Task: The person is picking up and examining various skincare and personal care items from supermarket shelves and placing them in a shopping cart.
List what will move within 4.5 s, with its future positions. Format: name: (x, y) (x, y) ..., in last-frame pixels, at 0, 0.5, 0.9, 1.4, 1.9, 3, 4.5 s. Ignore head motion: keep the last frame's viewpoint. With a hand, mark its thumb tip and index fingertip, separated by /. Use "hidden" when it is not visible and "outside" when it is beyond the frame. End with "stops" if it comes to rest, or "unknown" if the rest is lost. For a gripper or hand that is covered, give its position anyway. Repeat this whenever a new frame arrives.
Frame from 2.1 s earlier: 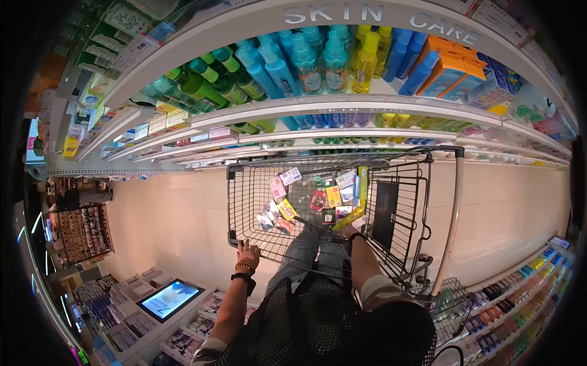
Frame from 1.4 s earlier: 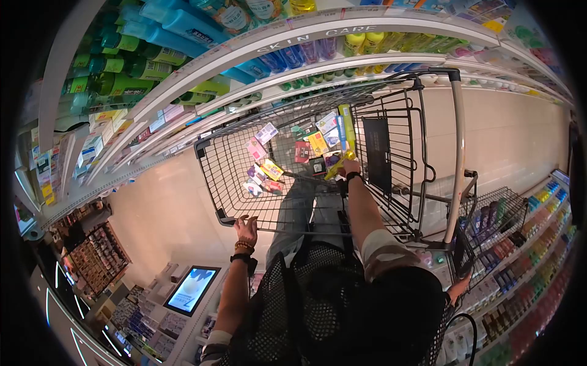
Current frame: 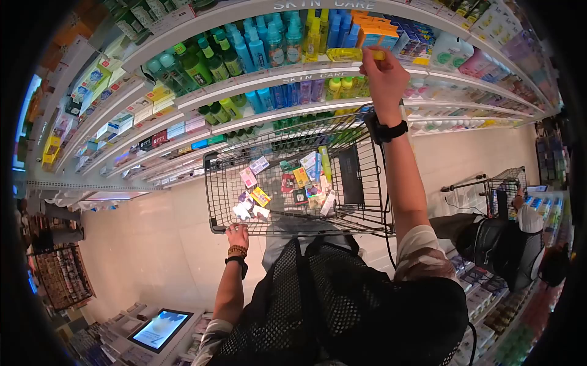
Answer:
yellow spray bottle: (350, 55) (325, 45) (317, 43) stops
blue spray bottle: (318, 167) (318, 167) (318, 167) (320, 162) (316, 147) (340, 39) (339, 45)
left hand: (246, 225)/(246, 222) (245, 227)/(245, 224) (246, 222)/(245, 219) (262, 209)/(262, 209) (261, 211)/(260, 212) (259, 216)/(256, 218) (259, 219)/(257, 221)
right hand: (361, 41)/(364, 41) (320, 26)/(330, 31) (349, 77)/(346, 77) (316, 171)/(317, 165) (322, 133)/(325, 127) (335, 26)/(336, 18) (324, 156)/(328, 157)

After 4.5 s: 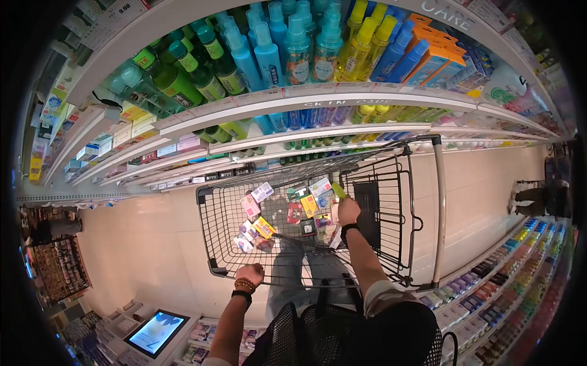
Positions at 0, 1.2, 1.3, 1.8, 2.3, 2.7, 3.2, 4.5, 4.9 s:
wire shopping cart: (307, 220) (291, 237) (290, 236) (286, 242) (287, 242) (287, 244) (268, 260) (184, 253) (170, 247)
lime green bottle: (340, 193) (271, 179) (246, 163) (248, 140) (248, 135) (245, 126) stops
left hand: (262, 267)/(260, 267) (253, 281)/(252, 281) (254, 281)/(252, 281) (254, 285)/(251, 286) (257, 285)/(255, 286) (254, 286)/(253, 286) (238, 292)/(239, 291) (166, 290)/(168, 288) (154, 285)/(154, 282)
right hand: (340, 194)/(345, 195) (251, 178)/(256, 170) (229, 171)/(234, 161) (217, 141)/(236, 139) (228, 133)/(231, 126) (314, 269)/(317, 253) (313, 310)/(314, 300) (209, 311)/(217, 307) (189, 304)/(196, 299)

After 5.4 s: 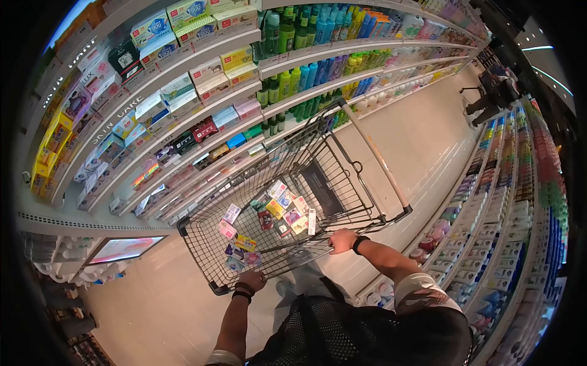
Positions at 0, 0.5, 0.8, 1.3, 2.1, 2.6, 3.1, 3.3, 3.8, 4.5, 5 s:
wire shopping cart: (275, 209) (337, 182) (368, 166) (398, 128) (417, 102) (412, 99) (415, 103) (415, 105) (413, 111) (414, 106) (414, 106)
blue and purple printed carton: (312, 221) (312, 221) (312, 221) (312, 221) (312, 221) (402, 146) (408, 126) (410, 108) (393, 41) (383, 26) (382, 26)
left hand: (266, 276)/(263, 275) (317, 249)/(313, 247) (352, 226)/(347, 224) (393, 184)/(388, 185) (415, 148)/(412, 149) (414, 144)/(411, 144) (417, 149)/(414, 151) (418, 152)/(414, 154) (416, 157)/(409, 158) (417, 154)/(411, 156) (418, 152)/(411, 154)
right hand: (332, 249)/(335, 241) (381, 220)/(379, 214) (406, 193)/(406, 189) (433, 158)/(429, 156) (445, 130)/(440, 130) (413, 143)/(407, 140) (428, 101)/(427, 103) (444, 82)/(436, 74) (430, 33)/(427, 23) (417, 17)/(414, 9) (417, 16)/(414, 9)

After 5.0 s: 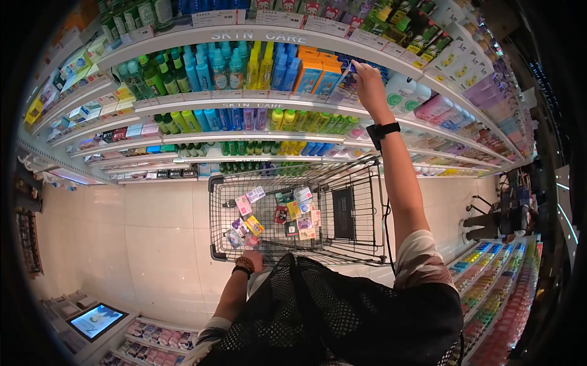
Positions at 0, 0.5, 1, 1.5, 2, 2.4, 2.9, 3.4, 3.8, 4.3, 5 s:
wire shopping cart: (294, 212) (294, 212) (294, 212) (294, 212) (294, 212) (294, 212) (294, 212) (294, 212) (294, 216) (276, 226) (226, 263)
left hand: (264, 265)/(258, 260) (267, 264)/(262, 261) (267, 264)/(262, 260) (267, 264)/(262, 260) (267, 264)/(262, 260) (268, 264)/(263, 261) (267, 264)/(263, 261) (269, 265)/(265, 261) (266, 261)/(264, 258) (241, 269)/(242, 264) (193, 298)/(191, 292)
right hand: (359, 75)/(356, 60) (374, 86)/(370, 64) (370, 84)/(357, 62) (360, 91)/(343, 73) (357, 87)/(345, 69) (361, 79)/(354, 63) (353, 73)/(349, 60) (354, 95)/(354, 79) (337, 268)/(334, 253) (312, 271)/(311, 266) (255, 309)/(261, 307)

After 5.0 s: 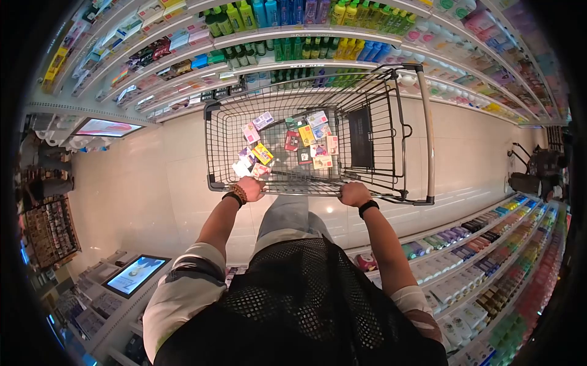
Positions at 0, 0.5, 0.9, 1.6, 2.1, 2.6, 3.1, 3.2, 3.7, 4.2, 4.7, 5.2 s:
wire shopping cart: (305, 142) (253, 158) (203, 173) (163, 157) (156, 133) (155, 116) (154, 123) stops
dark green square soap box: (305, 156) (305, 156) (305, 156) (305, 156) (305, 156) (169, 130) (129, 112) (99, 95) hidden (65, 38) hidden hidden
red Romano soap box: (292, 141) (292, 141) (292, 141) (292, 141) (292, 141) (292, 141) (292, 141) (292, 141) (292, 141) (292, 141) (292, 141) (163, 120)
left hand: (262, 192)/(259, 186) (222, 215)/(217, 209) (180, 223)/(177, 221) (138, 196)/(136, 195) (127, 170)/(126, 168) (124, 156)/(122, 155) (120, 158)/(121, 157) (120, 159)/(120, 158) (119, 162)/(120, 158) (119, 160)/(119, 156) (121, 157)/(121, 154) (125, 154)/(123, 153)
right hand: (339, 195)/(345, 193) (288, 210)/(293, 207) (231, 220)/(235, 218) (170, 193)/(173, 189) (164, 148)/(172, 148) (167, 132)/(167, 126) (128, 112)/(131, 103) (101, 90)/(102, 79) unknown

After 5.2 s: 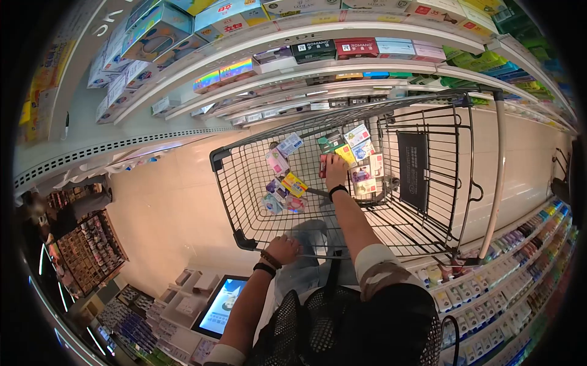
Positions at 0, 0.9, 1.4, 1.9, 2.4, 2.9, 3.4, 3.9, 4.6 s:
red Romano soap box: (326, 166) (294, 178) (339, 63) (338, 69) (323, 72) stops
dark green Romano soap box: (330, 142) (330, 142) (330, 142) (330, 142) (330, 142) (314, 159) (314, 167) (308, 78) (320, 61)
left hand: (301, 247)/(294, 245) (289, 257)/(283, 253) (284, 257)/(278, 250) (286, 258)/(279, 254) (282, 253)/(275, 250) (283, 255)/(276, 251) (283, 263)/(276, 254) stops
right hand: (329, 166)/(331, 151) (307, 172)/(302, 161) (370, 63)/(356, 46) (365, 61)/(352, 44) (312, 165)/(316, 144) (295, 175)/(298, 145) (286, 186)/(268, 162) (279, 104)/(259, 92) (295, 85)/(277, 70)

